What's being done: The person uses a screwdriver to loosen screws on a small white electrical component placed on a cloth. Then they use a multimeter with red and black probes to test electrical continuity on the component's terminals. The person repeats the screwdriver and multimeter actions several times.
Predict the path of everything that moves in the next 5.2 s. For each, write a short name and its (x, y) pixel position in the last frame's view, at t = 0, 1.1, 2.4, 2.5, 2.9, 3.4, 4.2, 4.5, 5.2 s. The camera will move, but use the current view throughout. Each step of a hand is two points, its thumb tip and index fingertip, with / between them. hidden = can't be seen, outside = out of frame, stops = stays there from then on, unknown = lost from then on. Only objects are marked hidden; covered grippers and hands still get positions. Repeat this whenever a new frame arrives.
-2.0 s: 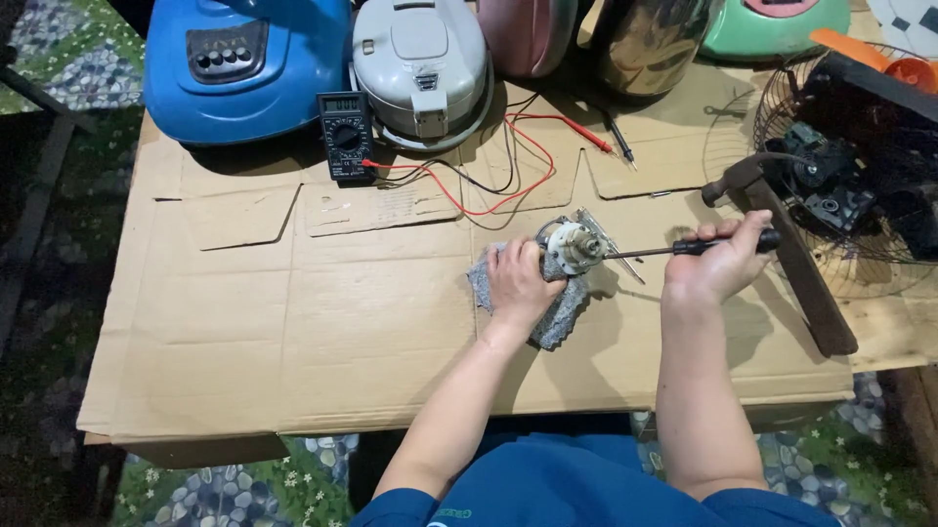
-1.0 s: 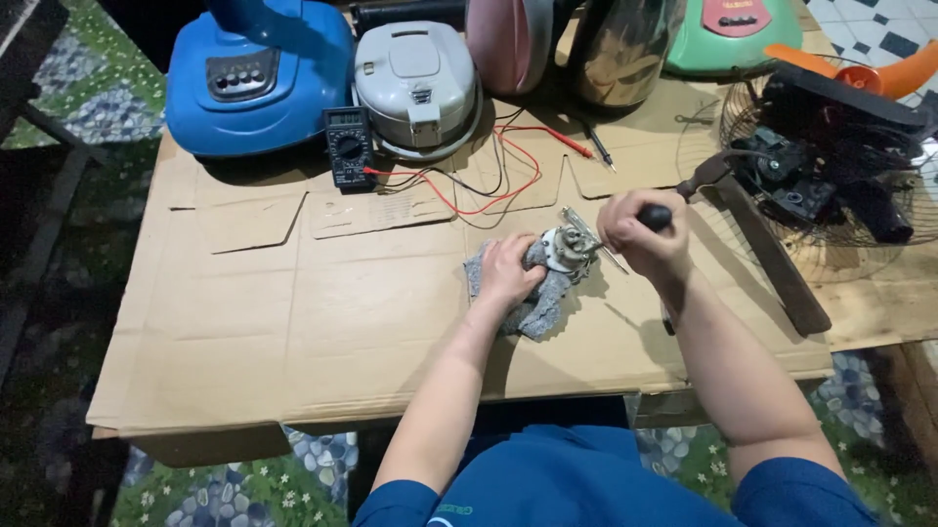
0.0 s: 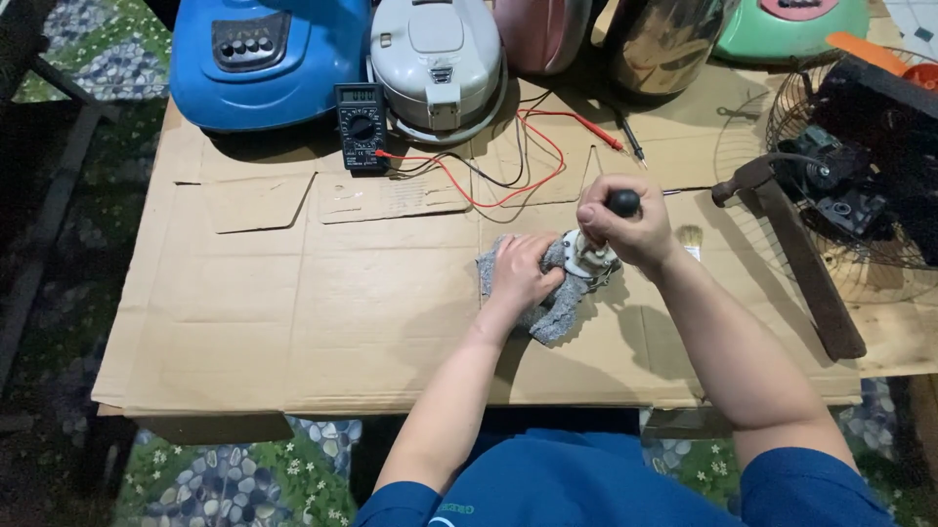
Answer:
black-handled screwdriver: (616, 214) (551, 201) (651, 243) (669, 240) (668, 237) (662, 209) (657, 223) (667, 233) (665, 217)
right hand: (572, 208)/(595, 228) (514, 203)/(532, 210) (621, 264)/(642, 269) (657, 261)/(672, 266) (637, 254)/(664, 262) (645, 190)/(647, 187) (641, 200)/(654, 193) (651, 210)/(665, 205) (656, 194)/(670, 193)

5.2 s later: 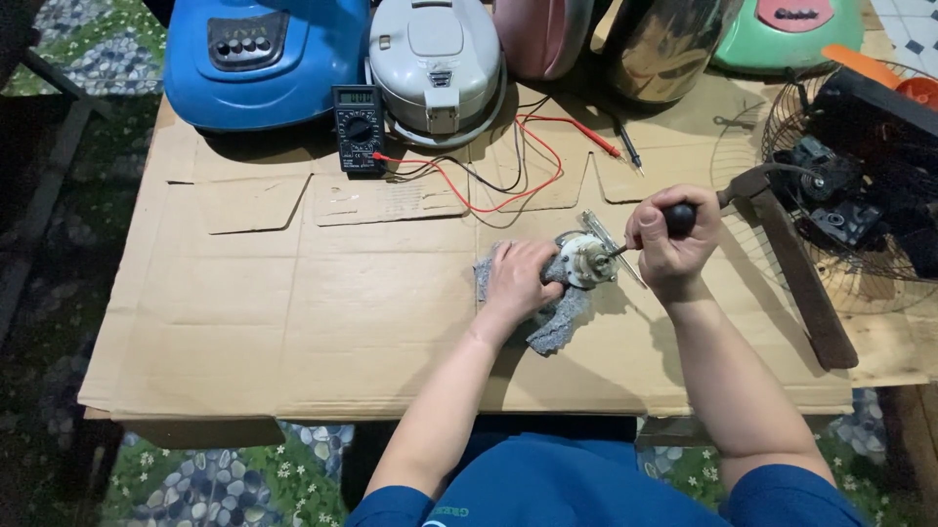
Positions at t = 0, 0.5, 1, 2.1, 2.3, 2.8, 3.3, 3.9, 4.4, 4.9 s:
black-handled screwdriver: (657, 230) (661, 230) (660, 212) (648, 226) (645, 229) (609, 257) (644, 241) (708, 282) (685, 294) (639, 265)
small white electrical component: (586, 261) (587, 259) (588, 258) (588, 258) (587, 258) (575, 259) (583, 254) (596, 262) (596, 271) (597, 282)
left hand: (555, 286)/(555, 252) (555, 285)/(557, 250) (559, 284)/(558, 250) (559, 282)/(559, 246) (559, 280)/(559, 244) (554, 280)/(559, 245) (556, 276)/(559, 240) (558, 278)/(565, 243) (558, 286)/(567, 251) (558, 288)/(575, 253)
right hand: (648, 206)/(661, 206) (649, 204)/(663, 205) (657, 177)/(670, 173) (643, 194)/(647, 203) (631, 205)/(635, 218) (572, 268)/(588, 275) (624, 207)/(624, 231) (712, 237)/(724, 247) (678, 256)/(681, 271) (614, 276)/(622, 266)

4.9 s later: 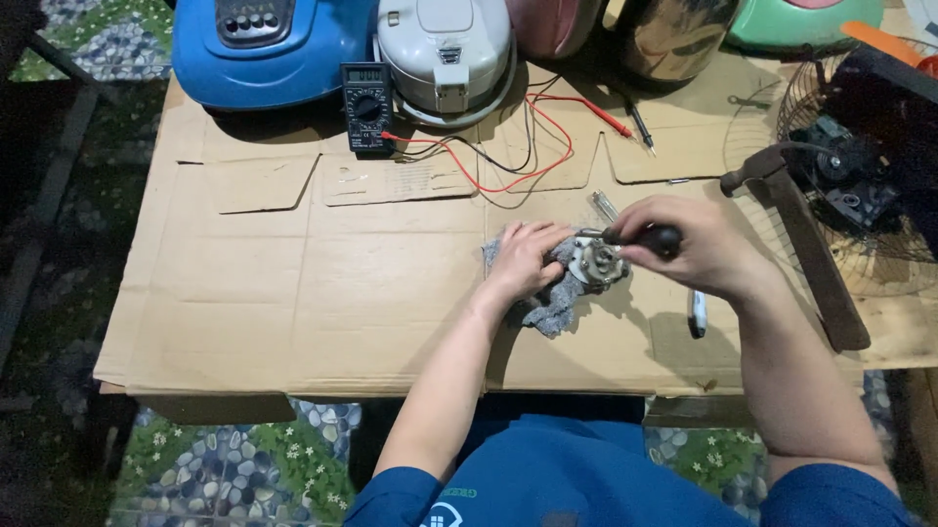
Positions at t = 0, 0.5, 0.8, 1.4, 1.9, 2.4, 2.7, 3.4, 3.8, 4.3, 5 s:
black-handled screwdriver: (636, 237) (627, 255) (625, 255) (610, 232) (603, 224) (686, 216) (683, 246) (662, 261) (664, 258) (659, 231) (659, 244)
right hand: (611, 249)/(619, 238) (617, 266)/(613, 259) (613, 271)/(611, 265) (588, 238)/(594, 224) (586, 233)/(578, 200) (688, 213)/(697, 193) (686, 249)/(690, 232) (666, 276)/(664, 266) (664, 267)/(662, 261) (663, 214)/(671, 212) (677, 250)/(655, 243)

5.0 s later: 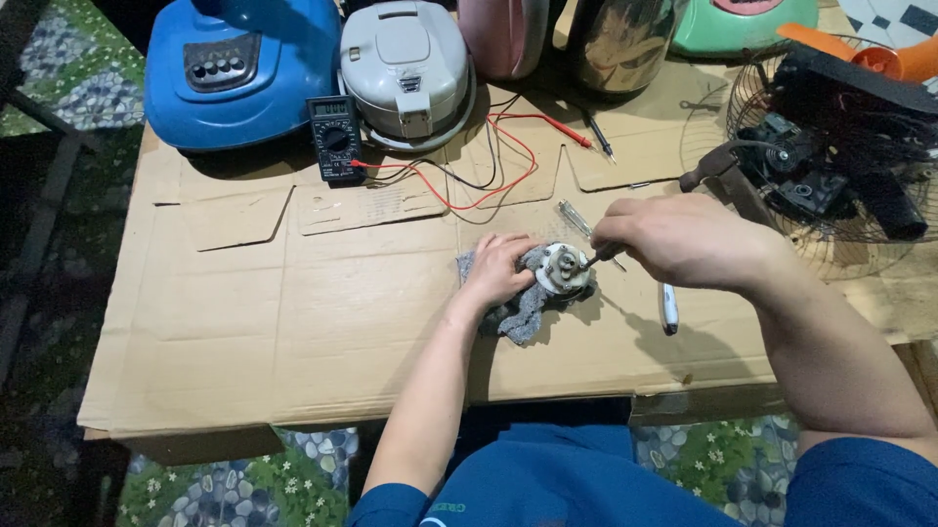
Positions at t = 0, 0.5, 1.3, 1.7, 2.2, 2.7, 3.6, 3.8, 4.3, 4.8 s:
black-handled screwdriver: (613, 247) (613, 214) (576, 235) (575, 234) (575, 228) (556, 223) (570, 227) (570, 231) (576, 236) (576, 244)
right hand: (630, 251)/(609, 247) (633, 222)/(621, 209) (577, 229)/(593, 233) (575, 226)/(591, 226) (575, 218)/(591, 217) (557, 217)/(557, 217) (563, 215)/(582, 209) (569, 219)/(584, 211) (582, 229)/(603, 231) (582, 249)/(592, 244)

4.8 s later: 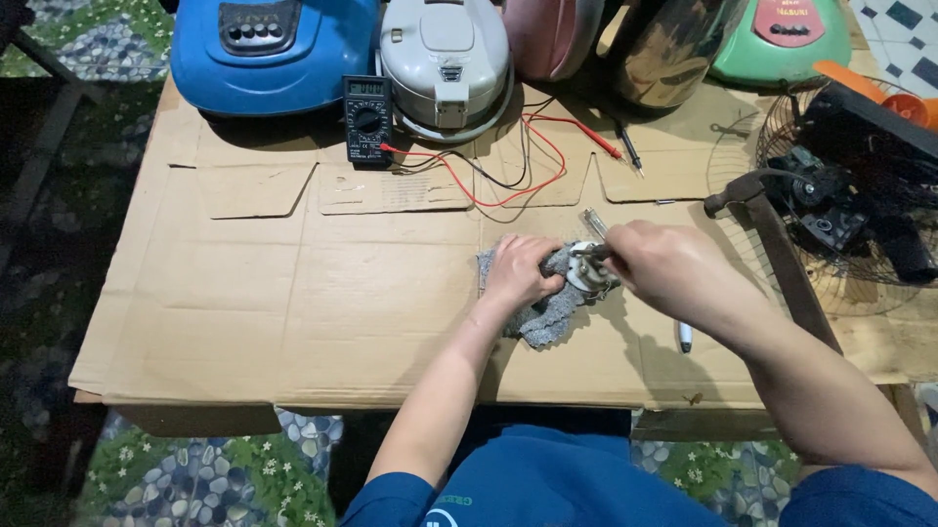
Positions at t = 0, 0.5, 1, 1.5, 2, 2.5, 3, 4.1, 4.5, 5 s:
black-handled screwdriver: (604, 252) (601, 248) (605, 242) (610, 231) (598, 243) (683, 228) (781, 211) (721, 244) stops
small white electrical component: (589, 268) (591, 266) (594, 265) (597, 265) (595, 267) (589, 274) (579, 255) stops
grey cloth: (542, 312) (544, 312) (545, 310) (544, 309) (542, 307) (545, 307) (535, 302) (537, 289) stops
small paintbrush: (684, 332) (684, 332) (684, 332) (684, 332) (684, 332) (684, 332) (684, 332) (684, 332) (846, 232) outside
left hand: (561, 281)/(562, 246) (563, 279)/(563, 246) (564, 278)/(564, 246) (564, 278)/(566, 244) (560, 276)/(568, 242) (562, 270)/(561, 248) (545, 269)/(554, 236) (549, 255)/(557, 225) stops
right hand: (610, 257)/(621, 253) (617, 248)/(614, 252) (628, 237)/(629, 246) (612, 220)/(639, 220) (600, 222)/(618, 234) (584, 226)/(596, 247) (785, 233)/(785, 211) (711, 298)/(727, 280) (680, 318)/(703, 286) (687, 299)/(707, 246)

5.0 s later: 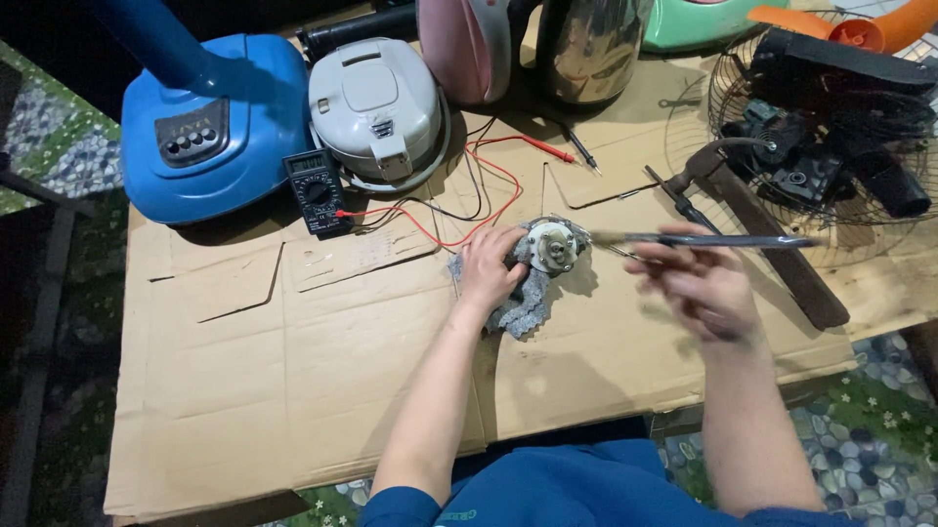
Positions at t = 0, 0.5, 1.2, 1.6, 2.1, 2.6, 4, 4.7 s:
small paintbrush: (696, 240) (615, 222) (570, 208) (556, 209) (586, 286) (594, 296) (644, 291) (644, 291)
right hand: (660, 282)/(666, 225) (585, 212)/(603, 227) (554, 206)/(562, 203) (539, 206)/(546, 205) (573, 283)/(574, 287) (579, 289)/(578, 286) (605, 232)/(597, 217) (547, 171)/(534, 154)

